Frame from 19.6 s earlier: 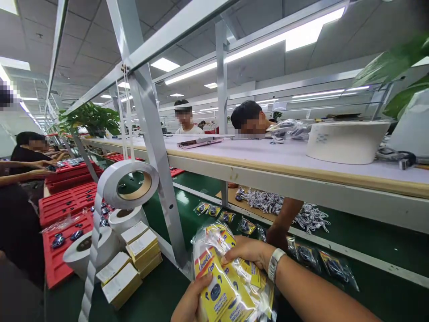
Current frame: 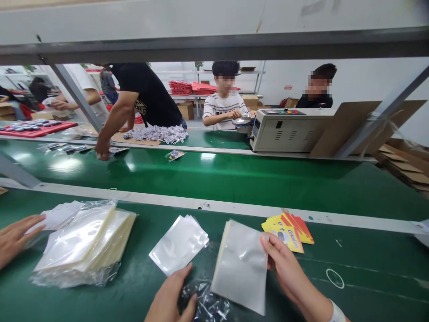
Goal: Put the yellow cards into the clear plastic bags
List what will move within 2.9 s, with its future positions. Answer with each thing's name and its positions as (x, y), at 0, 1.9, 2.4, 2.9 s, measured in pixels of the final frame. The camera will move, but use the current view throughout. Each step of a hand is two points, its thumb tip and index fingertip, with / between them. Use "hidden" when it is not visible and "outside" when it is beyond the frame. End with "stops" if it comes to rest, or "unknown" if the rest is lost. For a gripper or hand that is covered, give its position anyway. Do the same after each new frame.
thin stack of clear plastic bags: (241, 266) (172, 248) (172, 248) hidden
crumpled clear plastic wrapper: hidden (218, 212) (232, 189) (232, 189)
thin stack of clear plastic bags: (77, 234) (48, 246) (53, 248) (122, 256)
right hand: (262, 236)/(254, 241) (228, 211)/(231, 209) unknown

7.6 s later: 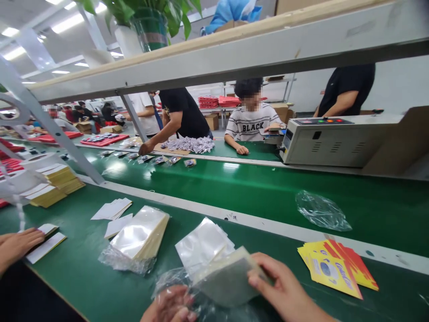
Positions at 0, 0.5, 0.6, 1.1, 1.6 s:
thin stack of clear plastic bags: (228, 279) (196, 252) stops
crumpled clear plastic wrapper: hidden hidden hidden (216, 228) (260, 200)
right hand: (250, 277)/(246, 277) (183, 238)/(187, 234) (188, 240)/(181, 233) (221, 226)/(227, 227) (248, 224)/(251, 220)

